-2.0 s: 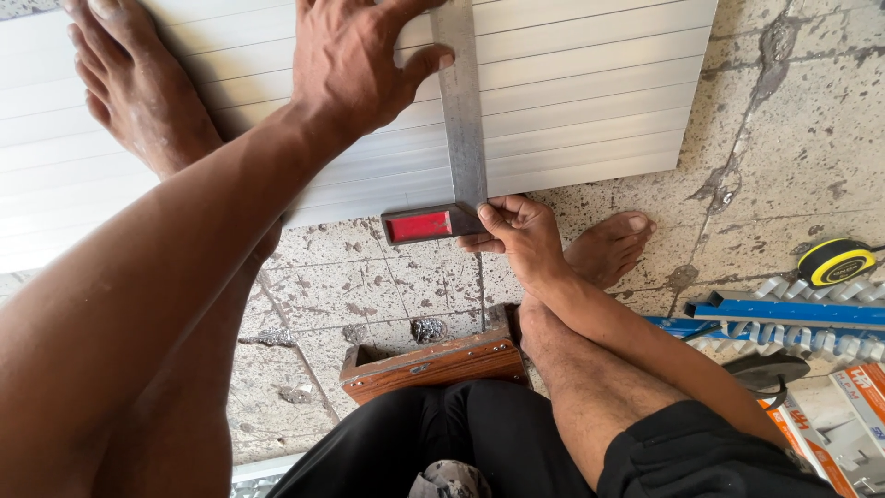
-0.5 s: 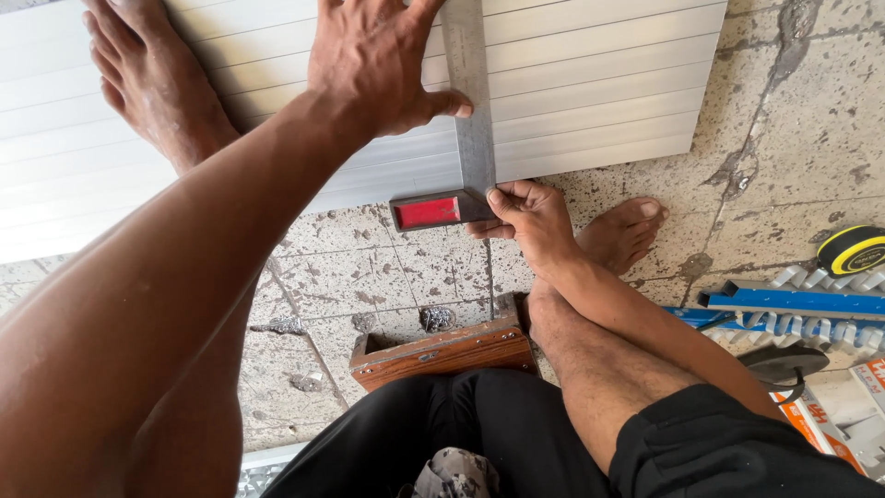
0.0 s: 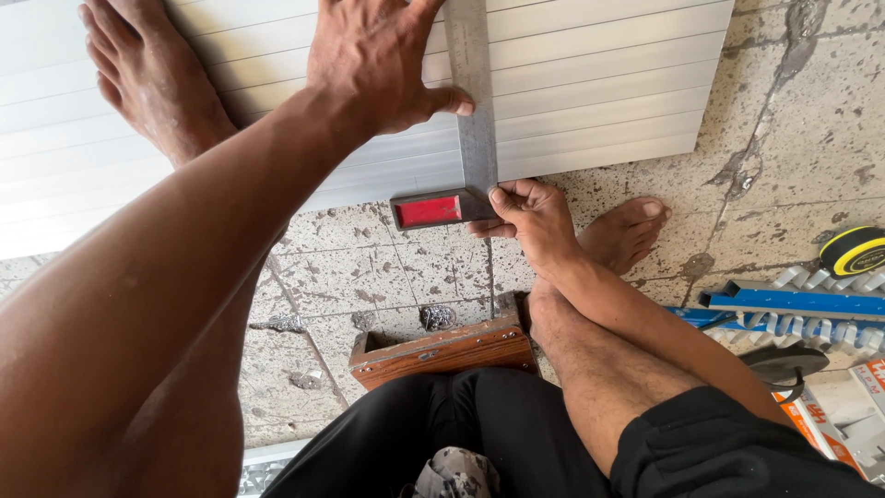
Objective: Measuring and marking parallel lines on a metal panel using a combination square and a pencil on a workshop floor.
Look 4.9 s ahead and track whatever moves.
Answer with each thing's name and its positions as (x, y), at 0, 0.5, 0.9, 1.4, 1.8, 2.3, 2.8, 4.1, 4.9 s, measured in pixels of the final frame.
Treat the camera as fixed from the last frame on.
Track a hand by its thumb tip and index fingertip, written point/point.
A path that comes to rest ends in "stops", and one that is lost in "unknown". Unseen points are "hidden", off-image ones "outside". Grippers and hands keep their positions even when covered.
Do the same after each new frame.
green pencil: hidden hidden hidden hidden hidden hidden (708, 341) (526, 45) (509, 190)
right hand: (488, 196)/(483, 198) (487, 194)/(482, 192) (488, 195)/(482, 194) (486, 196)/(479, 196) (487, 195)/(481, 195) (546, 197)/(533, 189) (743, 341)/(729, 343) (519, 59)/(518, 31) (498, 202)/(500, 168)

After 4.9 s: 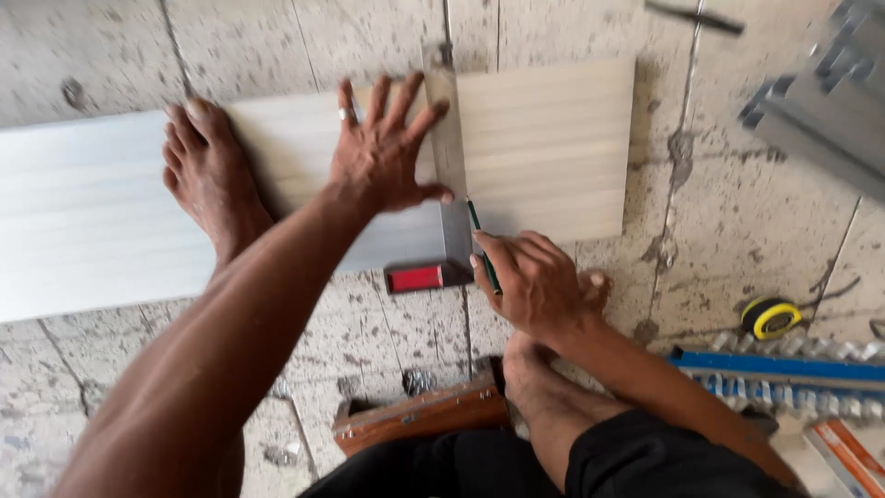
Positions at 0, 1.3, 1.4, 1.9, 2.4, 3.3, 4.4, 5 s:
steel square with red and black handle: (452, 208) (450, 199) (451, 198) (451, 197) (391, 215) (378, 217) stops
green pencil: (483, 246) (534, 59) (568, 146) (487, 268) (429, 283) (419, 280) stops
left hand: (455, 203)/(445, 101) (451, 201)/(443, 98) (452, 200)/(443, 97) (454, 202)/(445, 96) (246, 199)/(229, 76) (371, 196)/(345, 99) (371, 196)/(350, 98) (374, 195)/(357, 103)
right hand: (475, 258)/(476, 232) (529, 76)/(520, 62) (540, 147)/(525, 163) (457, 278)/(472, 295) (404, 295)/(413, 306) (397, 290)/(400, 301) stops

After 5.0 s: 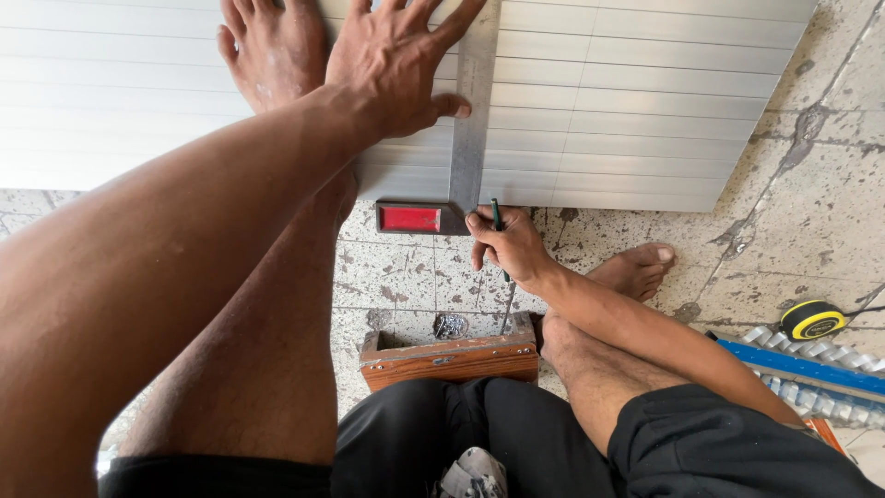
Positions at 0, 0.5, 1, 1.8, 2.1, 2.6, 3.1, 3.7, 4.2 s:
green pencil: (498, 224) (496, 224) (496, 224) (571, 173) (536, 157) (525, 108) outside (487, 176) (507, 231)
left hand: (470, 114)/outside (468, 113)/outside (472, 136)/outside (476, 134)/outside stops
right hand: (465, 223)/(475, 241) (465, 222)/(472, 239) (466, 221)/(471, 241) (544, 189)/(541, 185) (512, 170)/(524, 157) (504, 114)/(511, 114) outside (502, 158)/(481, 166) (480, 237)/(477, 231)

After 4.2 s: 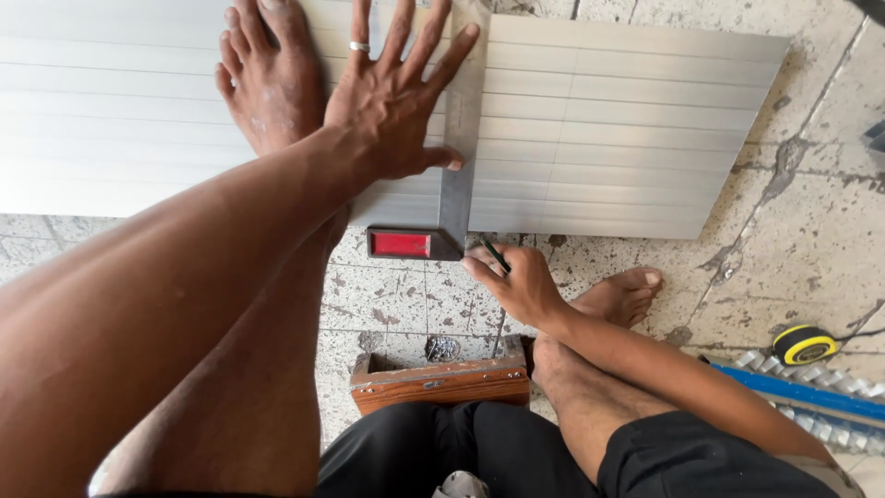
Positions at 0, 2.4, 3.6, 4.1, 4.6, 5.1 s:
steel square with red and black handle: (456, 166) outside hidden hidden hidden hidden
panel of aluminium strips: (401, 198) (401, 198) (401, 198) (401, 198) (162, 140) (291, 162)
left hand: (465, 164)/(476, 25) (248, 319)/(222, 291) (230, 291)/(187, 240) (232, 287)/(186, 235) (218, 238)/(165, 208) (228, 225)/(181, 166)
right hand: (468, 263)/(467, 256) (799, 207)/(766, 191) unknown

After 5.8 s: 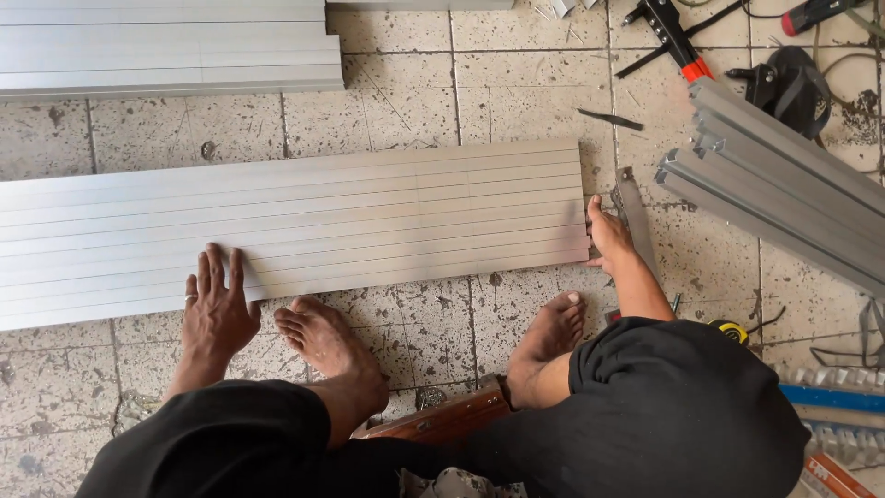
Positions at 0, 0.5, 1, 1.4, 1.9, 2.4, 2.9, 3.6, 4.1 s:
panel of aluminium strips: (304, 228) (294, 236) (298, 230) (300, 205) (296, 207) (295, 206) (300, 211) (305, 206) (306, 247)
left hand: (255, 305)/(236, 250) (245, 314)/(225, 244) (246, 305)/(222, 239) (237, 265)/(224, 193) (236, 262)/(220, 191) (244, 263)/(224, 186) (246, 262)/(225, 180) (248, 264)/(223, 191) (250, 284)/(233, 212)
right hand: (598, 194)/(589, 216) (611, 199)/(608, 221) (604, 182)/(606, 204) (595, 149)/(596, 163) (587, 151)/(590, 164) (595, 147)/(595, 173) (576, 142)/(579, 151) (579, 160)/(584, 179) (584, 216)/(591, 222)

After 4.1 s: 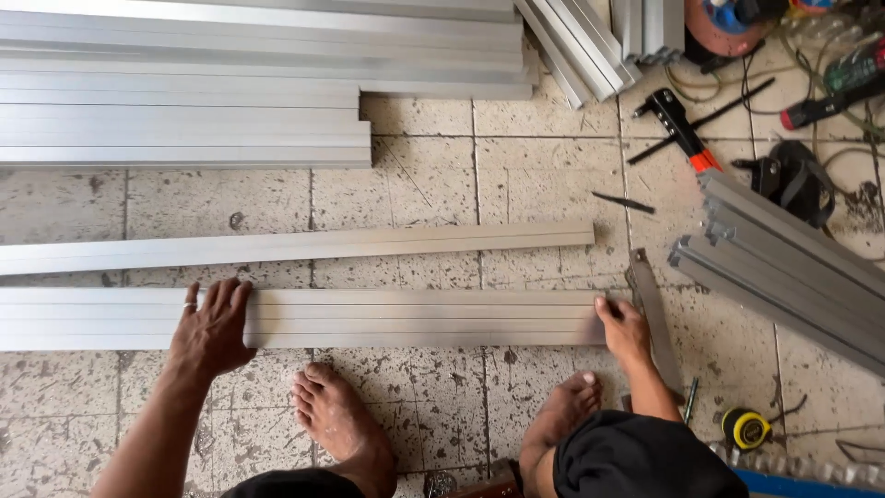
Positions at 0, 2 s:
panel of aluminium strips: (318, 318) (128, 196)
left hand: (259, 354)/(250, 283) (242, 315)/(201, 282)
right hand: (597, 298)/(603, 302) (413, 224)/(410, 152)

